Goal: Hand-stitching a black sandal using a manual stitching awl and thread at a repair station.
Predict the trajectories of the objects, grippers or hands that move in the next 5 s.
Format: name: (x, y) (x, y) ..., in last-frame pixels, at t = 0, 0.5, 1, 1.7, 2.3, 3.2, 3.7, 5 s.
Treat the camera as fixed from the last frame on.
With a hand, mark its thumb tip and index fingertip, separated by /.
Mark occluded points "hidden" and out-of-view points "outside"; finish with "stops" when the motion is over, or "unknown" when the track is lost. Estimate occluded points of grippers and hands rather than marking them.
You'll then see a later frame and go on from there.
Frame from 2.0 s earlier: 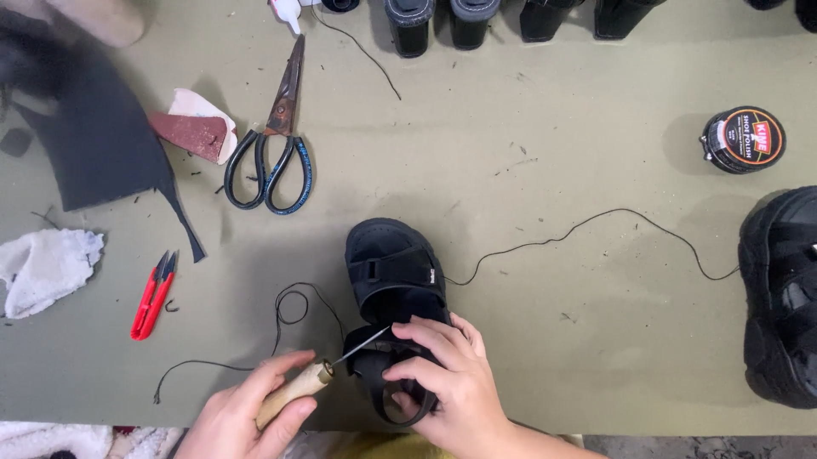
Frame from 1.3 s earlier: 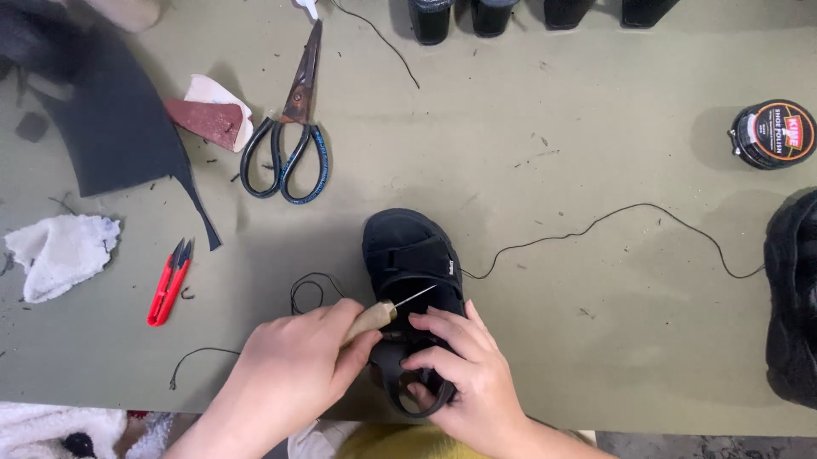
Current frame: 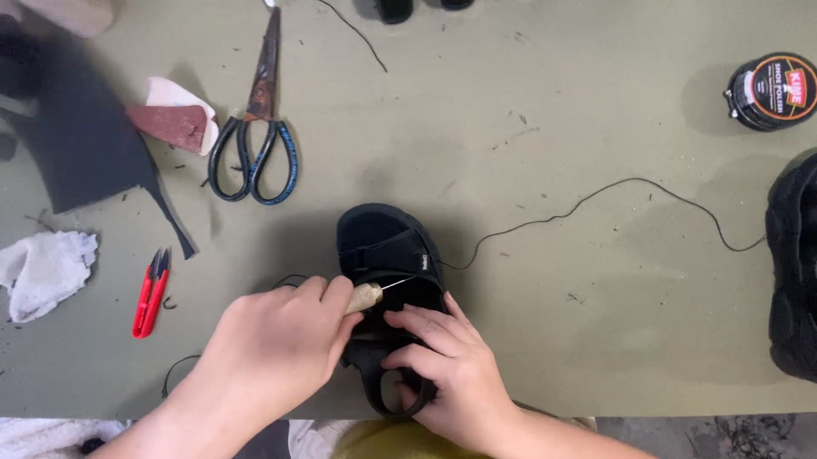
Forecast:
black strapped sandal: (393, 301) (397, 295) (397, 294) (399, 282) stops
wooden-handled stitching awl: (365, 296) (365, 299) (355, 314) (356, 319) (346, 338) (346, 339) (345, 319) (347, 332)
left hand: (348, 314)/(328, 319) (359, 317)/(328, 311) (352, 329)/(316, 322) (359, 326)/(319, 323) (349, 355)/(310, 336) (346, 352)/(310, 338) (350, 332)/(319, 339) (348, 349)/(304, 332)
right hand: (406, 381)/(390, 368) (410, 365)/(398, 362) (402, 348)/(406, 361) (414, 326)/(392, 306) (412, 323)/(393, 302) stops

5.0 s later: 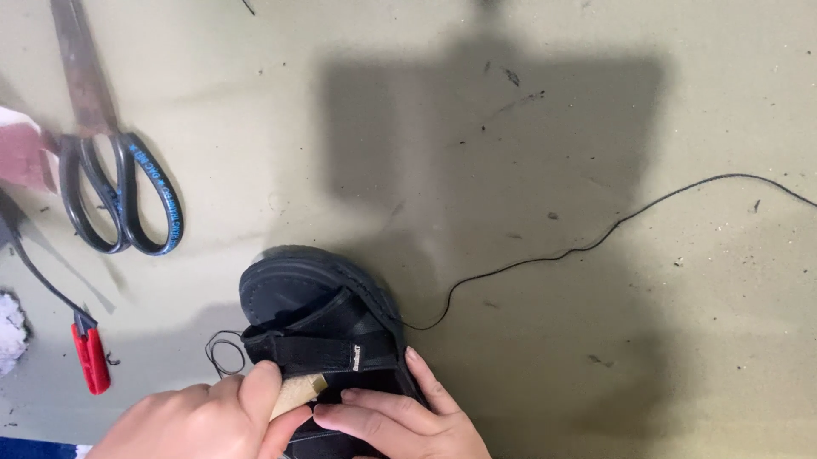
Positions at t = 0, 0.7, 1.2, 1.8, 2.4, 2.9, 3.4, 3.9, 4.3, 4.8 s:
black strapped sandal: (329, 367) (333, 362) (336, 357) (312, 392) (370, 372) (376, 358) (372, 361) (376, 359) (374, 358) (363, 373)
wooden-handled stitching awl: (301, 390) (323, 373) (326, 359) (302, 353) (277, 344) (307, 334) (305, 337) (307, 335) (307, 335) (297, 347)
long black stitching thread: (465, 279) (465, 279) (465, 279) (465, 279) (465, 279) (520, 290) (529, 307) (552, 316) (548, 298) (389, 355)
left hand: (303, 415)/(243, 407) (320, 404)/(291, 384) (323, 384)/(277, 386) (307, 373)/(256, 377) (288, 380)/(274, 361) (308, 357)/(287, 340) (307, 362)/(288, 339) (308, 359)/(288, 338) (307, 357)/(283, 340) (298, 371)/(281, 350)
right hand: (350, 442)/(322, 409) (345, 452)/(324, 413) outside outside outside/(319, 394) (551, 362)/(547, 354) unknown

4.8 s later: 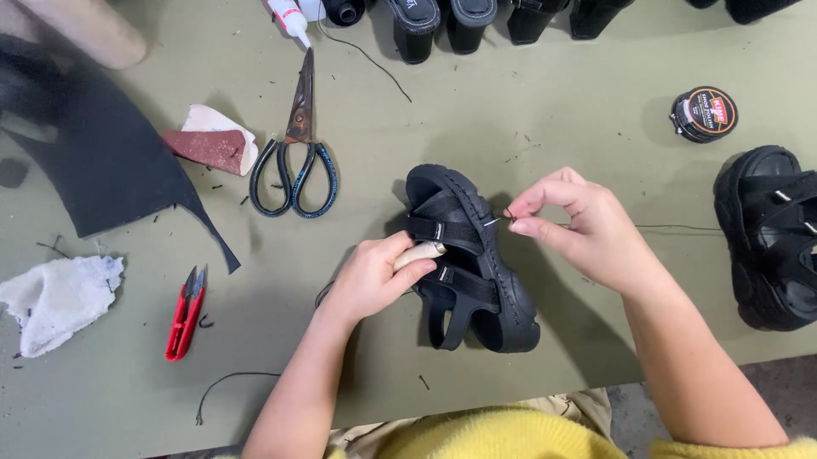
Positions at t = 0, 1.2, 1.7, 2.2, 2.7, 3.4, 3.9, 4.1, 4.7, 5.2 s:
black strapped sandal: (472, 260) (483, 224) (492, 227) (500, 229) stops
wooden-handled stitching awl: (426, 251) (452, 231) (469, 236) (467, 237) (466, 238) (460, 245) (465, 250) (455, 250) (459, 250) (473, 252)
long black stitching thread: (508, 214) (506, 170) (510, 167) (514, 175) (504, 172) (503, 176) (495, 177) (489, 176) (491, 175) (497, 168)
left hand: (429, 263)/(407, 263) (461, 246)/(440, 254) (484, 248)/(456, 253) (480, 250)/(454, 252) (468, 252)/(464, 274) (471, 267)/(453, 277) (465, 261)/(466, 285) (466, 269)/(443, 270) (469, 267)/(458, 282) (469, 264)/(471, 292)
right hand: (516, 225)/(513, 214) (524, 177)/(512, 182) (538, 201)/(522, 191) (506, 223)/(520, 189) (504, 214)/(519, 188) (505, 209)/(518, 190) (503, 208)/(516, 191) (505, 205)/(516, 190) (508, 206)/(516, 188) (515, 207)/(518, 187)

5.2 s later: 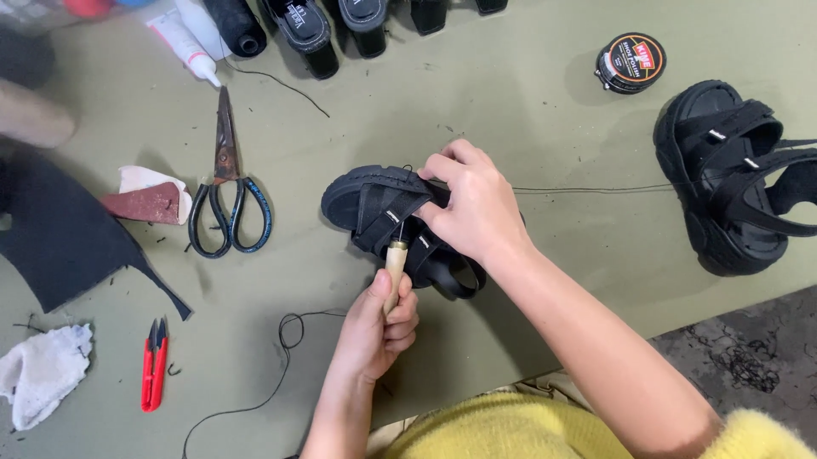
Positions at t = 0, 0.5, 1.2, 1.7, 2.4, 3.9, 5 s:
black strapped sandal: (416, 227) (416, 228) (416, 230) (419, 231) (418, 234) (425, 250) (427, 236)
wooden-handled stitching awl: (396, 258) (395, 259) (395, 260) (399, 264) (393, 267) (389, 317) (393, 285)
long black stitching thread: (408, 168) (406, 167) (406, 168) (409, 168) (419, 170) (363, 299) (340, 308)
left hand: (391, 271)/(402, 296) (393, 271)/(406, 292) (387, 269)/(400, 293) (393, 274)/(410, 295) (402, 283)/(395, 299) (395, 333)/(382, 367) (400, 304)/(381, 329)
right hand: (425, 206)/(424, 185) (424, 208)/(424, 183) (426, 208)/(423, 182) (423, 212)/(424, 173) (418, 217)/(437, 136) (421, 234)/(417, 189) (433, 210)/(409, 184)

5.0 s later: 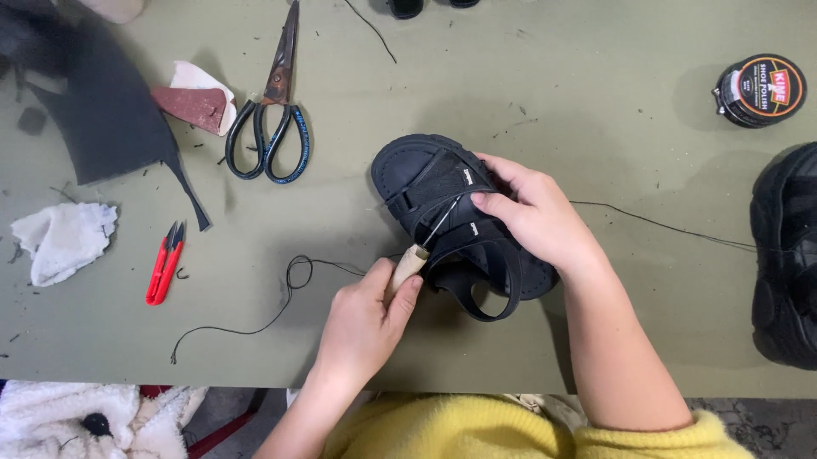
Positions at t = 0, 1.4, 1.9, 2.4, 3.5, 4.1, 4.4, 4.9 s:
black strapped sandal: (462, 222) (461, 224) (458, 227) (461, 228) (458, 241) (455, 237) (452, 237) (432, 248)
wooden-handled stitching awl: (411, 261) (408, 271) (409, 273) (384, 296) (400, 288) (195, 282) (21, 276) (341, 182)
long black stitching thread: (351, 268) (354, 271) (356, 270) (376, 266) (370, 272) (344, 268) (343, 253) (457, 176)
left hand: (413, 283)/(386, 302) (406, 287)/(378, 306) (406, 291)/(378, 308) (391, 321)/(356, 340) (403, 308)/(371, 328) (116, 375)/(163, 378) (166, 261)/(153, 281) (366, 206)/(361, 168)
right hand: (477, 197)/(460, 161) (467, 204)/(465, 176) (463, 206)/(464, 180) (464, 209)/(463, 179) (472, 226)/(460, 184) (470, 219)/(471, 176) (462, 217)/(470, 172) (460, 225)/(491, 122)

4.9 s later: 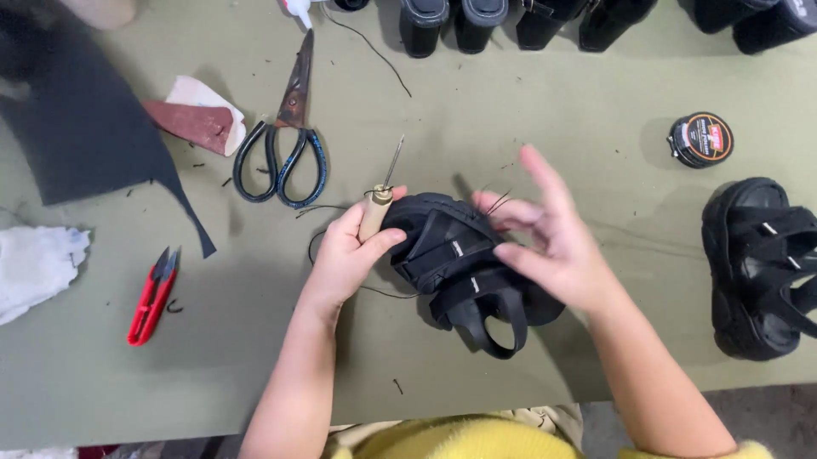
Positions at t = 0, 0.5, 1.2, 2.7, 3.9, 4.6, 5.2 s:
black strapped sandal: (470, 270) (471, 268) (468, 264) (471, 263) (474, 269) (444, 244) (453, 244)
wooden-handled stitching awl: (378, 207) (378, 202) (381, 195) (379, 194) (381, 197) (293, 239) (446, 251)
long black stitching thread: (498, 203) (490, 209) (509, 175) (511, 170) (516, 242) (574, 254) (566, 256)
left hand: (403, 231)/(397, 193) (403, 227)/(402, 191) (409, 218)/(407, 188) (411, 217)/(407, 189) (405, 221)/(411, 192) (352, 234)/(348, 235) (444, 254)/(437, 250)
right hand: (503, 248)/(531, 156) (503, 235)/(486, 233) (505, 199)/(513, 211) (561, 132)/(541, 146) unknown

